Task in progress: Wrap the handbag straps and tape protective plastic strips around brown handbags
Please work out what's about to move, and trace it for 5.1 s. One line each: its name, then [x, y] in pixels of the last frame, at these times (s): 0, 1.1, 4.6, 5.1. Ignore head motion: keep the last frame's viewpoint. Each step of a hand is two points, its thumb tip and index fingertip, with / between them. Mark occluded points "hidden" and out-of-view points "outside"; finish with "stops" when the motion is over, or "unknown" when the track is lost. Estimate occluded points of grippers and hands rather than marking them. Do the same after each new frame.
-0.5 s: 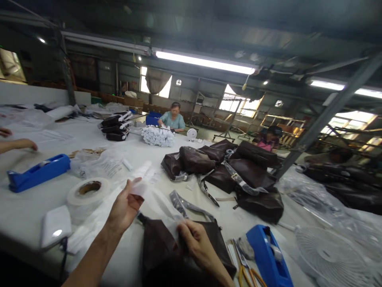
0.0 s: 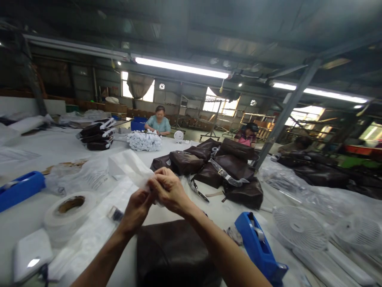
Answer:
studded brown handbag strap: [156, 195] [159, 177] [163, 185] [163, 184]
clear plastic sleeve: [134, 171] [149, 157] [169, 181] [169, 179]
left hand: [161, 193]/[156, 201] [157, 163]/[161, 169] [185, 171]/[182, 178] [184, 172]/[182, 178]
right hand: [150, 180]/[152, 191] [160, 180]/[156, 186] unknown

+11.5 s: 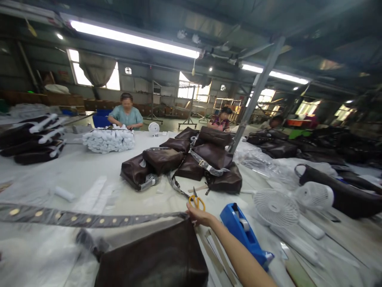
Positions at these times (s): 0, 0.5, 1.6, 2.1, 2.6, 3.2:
studded brown handbag strap: [78, 219] hidden [95, 209] [90, 224] [118, 220] [121, 229]
clear plastic sleeve: [78, 219] hidden [95, 209] [90, 224] [118, 220] [121, 229]

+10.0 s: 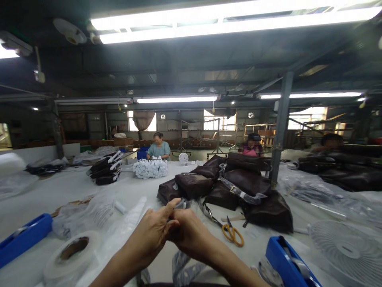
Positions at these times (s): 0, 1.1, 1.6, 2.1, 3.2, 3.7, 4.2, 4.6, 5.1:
studded brown handbag strap: [176, 217] [155, 229] [164, 240] [152, 229] [168, 226] [168, 233] [165, 239] [158, 249] [159, 247]
clear plastic sleeve: [180, 207] [156, 224] [155, 224] [154, 223] [169, 223] [174, 230] [170, 238] [161, 243] [161, 243]
left hand: [178, 220]/[179, 199] [152, 204]/[151, 212] [170, 212]/[170, 217] [143, 194]/[142, 208] [150, 192]/[164, 199] [168, 210]/[164, 207] [169, 222]/[165, 215] [163, 217]/[164, 216] [157, 210]/[151, 214]
right hand: [170, 230]/[168, 234] [151, 235]/[162, 226] [154, 250]/[165, 236] [144, 248]/[161, 230] [169, 237]/[175, 228] [179, 251]/[174, 225] [165, 253]/[167, 225] [155, 258]/[164, 231] [157, 272]/[167, 236]

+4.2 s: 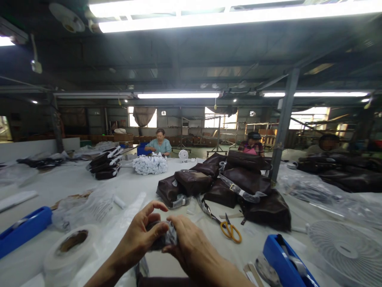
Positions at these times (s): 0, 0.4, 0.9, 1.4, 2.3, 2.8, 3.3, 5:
studded brown handbag strap: [164, 236] [157, 246] [158, 244] [166, 248] [154, 203] [158, 213] [165, 219] [182, 233]
clear plastic sleeve: [169, 234] [160, 240] [161, 239] [167, 246] [161, 198] [164, 203] [169, 211] [184, 229]
left hand: [168, 218]/[165, 212] [162, 214]/[163, 213] [157, 206]/[151, 211] [158, 216]/[169, 220] [150, 186]/[144, 183] [157, 192]/[149, 188] [162, 197]/[152, 195] [192, 222]/[185, 213]
right hand: [164, 249]/[167, 222] [154, 254]/[163, 228] [156, 268]/[166, 232] [161, 267]/[174, 244] [205, 232]/[211, 235] [224, 254]/[219, 232] [174, 230]/[170, 218] unknown

